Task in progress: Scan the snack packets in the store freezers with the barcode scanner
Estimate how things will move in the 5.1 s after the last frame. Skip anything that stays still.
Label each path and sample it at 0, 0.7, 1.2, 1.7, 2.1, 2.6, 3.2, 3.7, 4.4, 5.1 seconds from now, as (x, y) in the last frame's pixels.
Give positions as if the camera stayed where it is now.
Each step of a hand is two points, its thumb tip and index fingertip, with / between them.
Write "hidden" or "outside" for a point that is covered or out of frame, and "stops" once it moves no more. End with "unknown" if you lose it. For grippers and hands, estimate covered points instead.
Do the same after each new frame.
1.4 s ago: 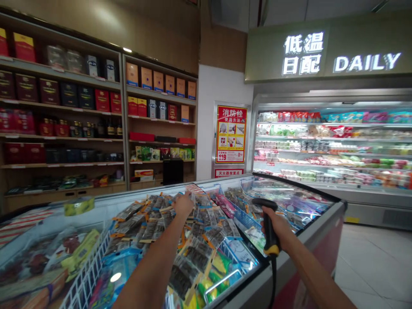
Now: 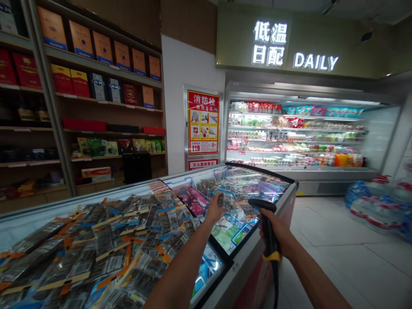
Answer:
black and yellow barcode scanner: (268, 227) (236, 229) (234, 224) (246, 220) (265, 223) (271, 221) (254, 225) (242, 229) (258, 222) (272, 225)
clear packet of dark snacks: (220, 200) (196, 193) (184, 190) (140, 200) hidden hidden hidden hidden hidden hidden
orange-edged snack packet: hidden hidden hidden hidden hidden (223, 204) (215, 193) (205, 190) (178, 196) hidden
left hand: (226, 211)/(222, 194) (200, 204)/(194, 184) (189, 200)/(183, 182) (149, 205)/(141, 193) (192, 192)/(189, 182) (222, 205)/(223, 206) (212, 200)/(212, 190) (204, 197)/(204, 185) (182, 199)/(184, 194) (228, 207)/(227, 203)
right hand: (261, 209)/(259, 217) (229, 209)/(226, 219) (227, 205)/(225, 215) (238, 205)/(238, 213) (258, 207)/(258, 215) (265, 207)/(263, 213) (248, 207)/(245, 215) (236, 208)/(233, 218) (252, 206)/(250, 215) (266, 209)/(264, 217)

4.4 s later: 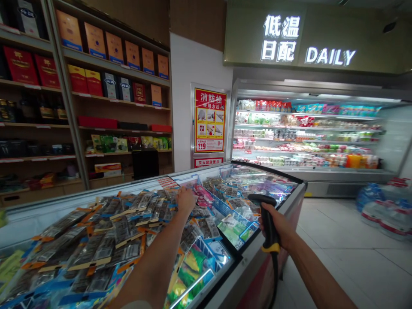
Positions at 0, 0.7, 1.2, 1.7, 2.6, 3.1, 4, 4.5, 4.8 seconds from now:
black and yellow barcode scanner: (268, 220) (282, 223) (262, 227) (261, 223) (267, 222) (263, 222) (267, 213) (277, 215) (283, 216)
orange-edged snack packet: hidden (233, 201) (219, 193) (221, 186) (229, 187) (226, 189) (210, 194) hidden hidden
left hand: (191, 195)/(193, 191) (235, 204)/(234, 201) (220, 190)/(221, 188) (224, 192)/(221, 182) (230, 197)/(227, 183) (226, 199)/(224, 185) (213, 201)/(212, 191) (235, 197)/(234, 190) (259, 213)/(254, 203)
right hand: (261, 204)/(260, 212) (275, 207)/(273, 215) (256, 207)/(253, 216) (258, 204)/(253, 213) (262, 202)/(257, 211) (257, 203)/(253, 212) (261, 198)/(260, 206) unknown

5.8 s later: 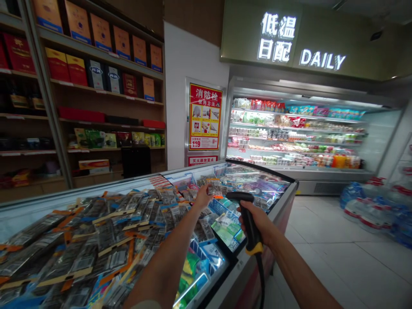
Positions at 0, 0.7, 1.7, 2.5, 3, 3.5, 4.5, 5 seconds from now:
black and yellow barcode scanner: (248, 220) (257, 215) (260, 213) (258, 212) (254, 212) (249, 211) (266, 212) (264, 207)
orange-edged snack packet: (214, 190) (191, 195) hidden hidden hidden hidden hidden hidden
clear packet of dark snacks: hidden hidden (226, 189) (223, 185) (219, 185) (219, 183) (188, 194) hidden
left hand: (212, 198)/(213, 186) (191, 199)/(192, 193) (224, 195)/(225, 188) (221, 192)/(221, 182) (219, 192)/(217, 185) (219, 192)/(216, 180) (194, 193)/(193, 194) (206, 186)/(206, 183)
right hand: (242, 201)/(238, 211) (251, 200)/(249, 207) (256, 198)/(253, 205) (252, 196)/(250, 204) (248, 195)/(245, 203) (244, 193)/(240, 202) (261, 197)/(258, 205) (260, 194)/(257, 201)

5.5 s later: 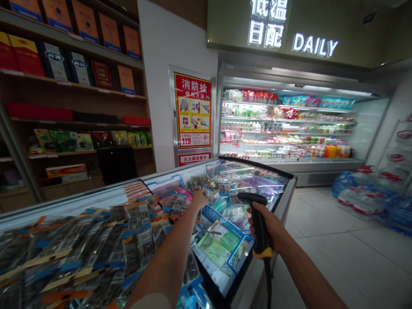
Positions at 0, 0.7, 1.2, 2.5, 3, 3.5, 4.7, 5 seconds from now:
black and yellow barcode scanner: (259, 221) (259, 233) (268, 230) (288, 235) (273, 249) (292, 242) (290, 227) (288, 233)
clear packet of dark snacks: (207, 196) (208, 193) (196, 198) hidden hidden hidden hidden hidden
clear packet of dark snacks: hidden hidden hidden (228, 202) (216, 195) hidden hidden hidden
left hand: (206, 204)/(207, 194) (210, 201)/(206, 195) (196, 204)/(195, 199) (231, 206)/(228, 202) (219, 197)/(219, 192) unknown
right hand: (253, 203)/(249, 212) (251, 207)/(246, 220) (258, 206)/(254, 216) (278, 212)/(274, 222) (261, 219)/(257, 232) (282, 217)/(278, 228) (283, 208)/(279, 216) (280, 211)/(276, 220)

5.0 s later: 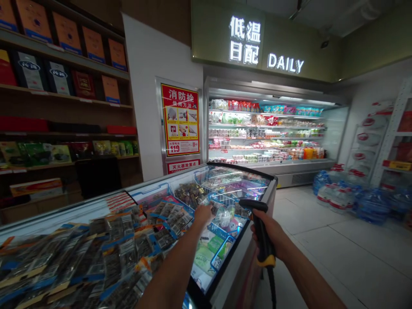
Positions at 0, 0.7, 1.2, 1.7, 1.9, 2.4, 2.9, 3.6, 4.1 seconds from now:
black and yellow barcode scanner: (261, 229) (253, 245) (252, 246) (281, 237) (287, 236) (296, 240) (271, 247) (258, 257) (262, 257)
clear packet of dark snacks: (214, 210) (206, 198) (203, 199) (162, 211) hidden hidden hidden hidden hidden
clear packet of dark snacks: hidden hidden hidden hidden hidden (241, 210) (221, 202) (209, 202) (189, 207)
left hand: (214, 215)/(212, 207) (207, 210)/(207, 197) (203, 211)/(202, 198) (168, 210)/(167, 205) (188, 200)/(188, 192) (244, 218)/(241, 206) (223, 213)/(218, 194) (212, 215)/(207, 193) (194, 217)/(189, 199)
right hand: (253, 210)/(251, 219) (245, 218)/(240, 230) (245, 218)/(240, 230) (273, 216)/(272, 226) (280, 216)/(277, 224) (286, 219)/(283, 227) (262, 219)/(257, 230) (246, 226)/(243, 239) (252, 228)/(249, 240)

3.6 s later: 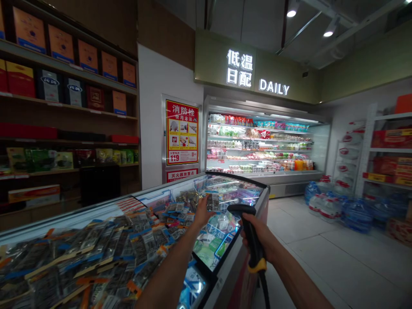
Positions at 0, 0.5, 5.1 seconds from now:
black and yellow barcode scanner: (251, 235) (254, 236) (114, 278)
clear packet of dark snacks: (212, 203) (195, 208) hidden
left hand: (214, 213)/(210, 195) (199, 215)/(195, 200) (137, 267)/(129, 260)
right hand: (243, 214)/(241, 224) (247, 216)/(245, 226) (163, 218)/(164, 212)

